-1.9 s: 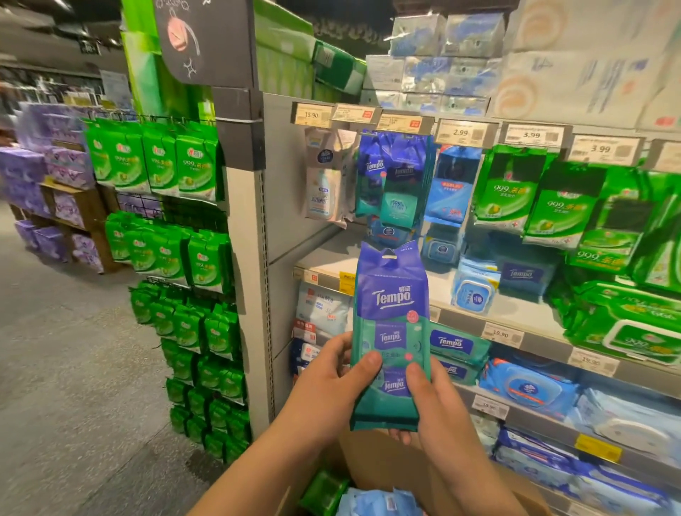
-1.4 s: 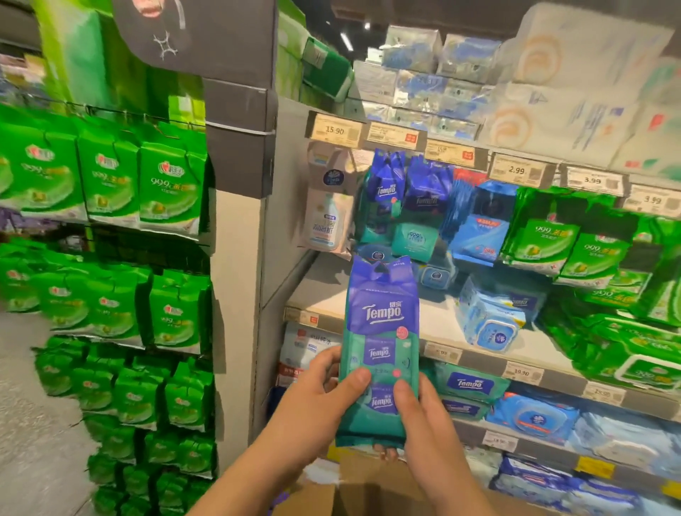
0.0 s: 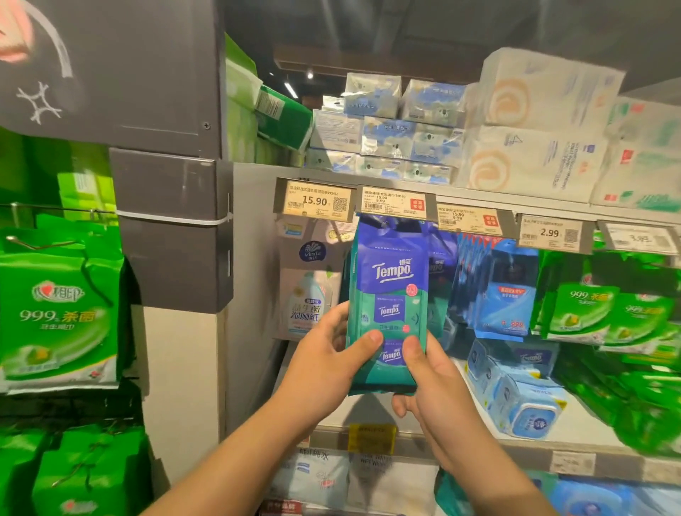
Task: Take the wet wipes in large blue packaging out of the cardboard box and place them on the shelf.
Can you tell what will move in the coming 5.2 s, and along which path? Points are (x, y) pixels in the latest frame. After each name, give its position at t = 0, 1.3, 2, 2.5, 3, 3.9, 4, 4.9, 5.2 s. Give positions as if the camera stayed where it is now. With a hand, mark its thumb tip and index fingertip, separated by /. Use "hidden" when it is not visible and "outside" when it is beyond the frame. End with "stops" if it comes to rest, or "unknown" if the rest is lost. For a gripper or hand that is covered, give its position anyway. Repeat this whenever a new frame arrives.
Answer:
purple and teal Tempo wipes pack: (389, 303) (378, 279) (370, 280) stops
left hand: (382, 333)/(371, 310) (374, 305)/(381, 318) (395, 397)/(391, 408) (464, 502)/(434, 478) outside outside outside outside outside
right hand: (403, 339)/(387, 319) (388, 297)/(374, 313) (420, 402)/(414, 408) outside/(478, 478) outside outside outside outside outside

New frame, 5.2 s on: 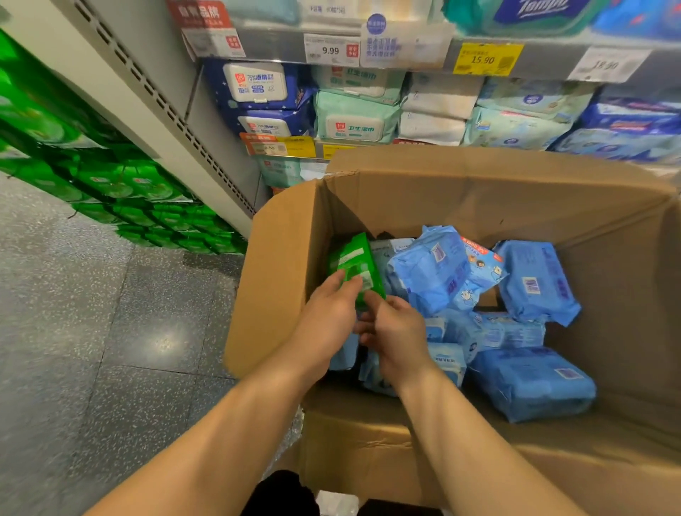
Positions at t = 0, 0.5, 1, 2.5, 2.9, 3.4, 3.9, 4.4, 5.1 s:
green wipes pack: (358, 268) (385, 242) (507, 112) hidden hidden hidden hidden hidden hidden
left hand: (356, 273)/(347, 263) (409, 240)/(403, 248) (501, 143)/(509, 98) unknown
right hand: (366, 295)/(363, 304) (404, 311)/(404, 290) (639, 188)/(653, 163) unknown

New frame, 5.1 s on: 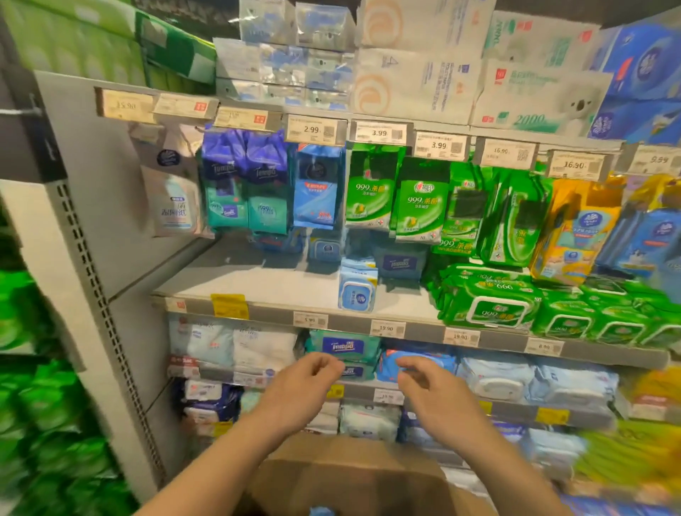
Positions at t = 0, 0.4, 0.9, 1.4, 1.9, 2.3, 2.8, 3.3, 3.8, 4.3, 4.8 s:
light blue lidded wipes pack: hidden outside outside outside outside outside outside (291, 515) (296, 414) (281, 334) (282, 287)
left hand: (341, 356)/(341, 365) (279, 457)/(282, 460) outside outside outside outside outside outside/(300, 454) (303, 406)/(281, 386) (283, 338)/(270, 326) (291, 314)/(291, 304)
right hand: (399, 374)/(392, 362) (370, 477)/(368, 447) outside outside outside outside outside (305, 480)/(311, 464) (319, 425)/(321, 415) (307, 343)/(317, 331) (298, 298)/(289, 302)

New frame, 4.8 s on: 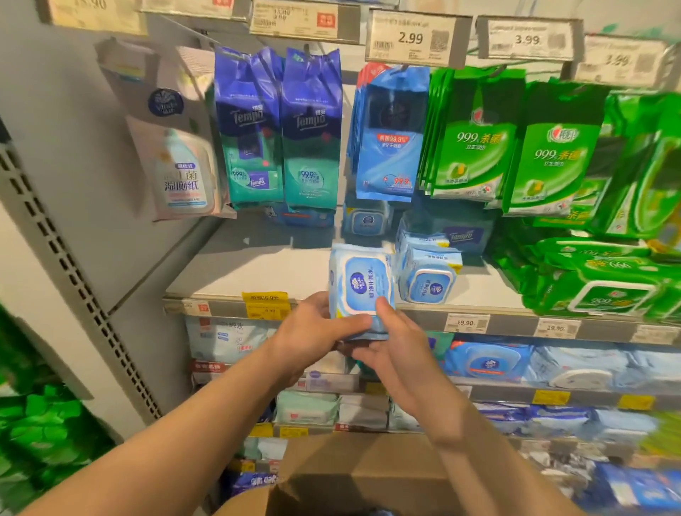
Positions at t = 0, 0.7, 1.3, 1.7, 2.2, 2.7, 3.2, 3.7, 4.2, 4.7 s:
light blue lidded wipes pack: (362, 289) (362, 258) (365, 241) (365, 234) stops
left hand: (368, 321)/(360, 303) (353, 278)/(348, 250) (355, 241)/(340, 245) (346, 237)/(345, 241) (345, 236)/(347, 234) (343, 250)/(343, 250) (348, 374)/(347, 355) outside outside outside
right hand: (374, 298)/(356, 300) (351, 280)/(365, 262) (350, 257)/(361, 242) (348, 246)/(366, 232) (355, 247)/(365, 233) (358, 266)/(360, 244) (393, 368)/(390, 345) outside/(440, 491) outside outside

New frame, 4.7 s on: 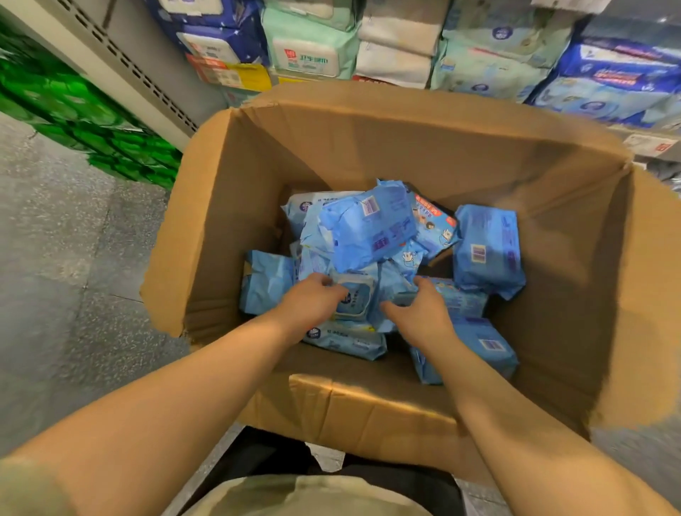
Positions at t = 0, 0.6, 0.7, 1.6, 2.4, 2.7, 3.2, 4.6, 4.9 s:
light blue lidded wipes pack: (394, 294) (396, 293) (405, 293) hidden hidden hidden hidden outside outside
left hand: (344, 283)/(331, 277) (350, 280)/(351, 284) (358, 283)/(360, 284) unknown
right hand: (382, 304)/(412, 280) (395, 292)/(408, 301) (407, 287)/(417, 293) unknown

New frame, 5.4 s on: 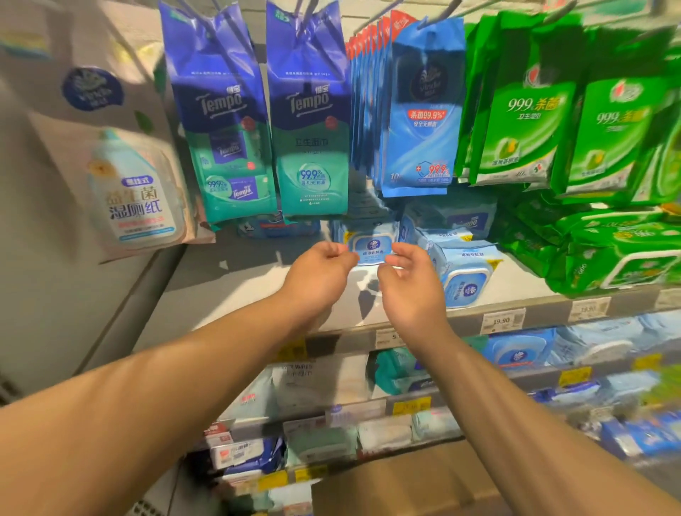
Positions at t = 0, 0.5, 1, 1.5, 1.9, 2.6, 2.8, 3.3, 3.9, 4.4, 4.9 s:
left hand: (354, 250)/(351, 250) (444, 391)/(444, 378) outside outside outside outside outside outside outside outside outside
right hand: (385, 264)/(391, 246) (491, 396)/(473, 366) outside outside outside outside outside outside outside outside outside

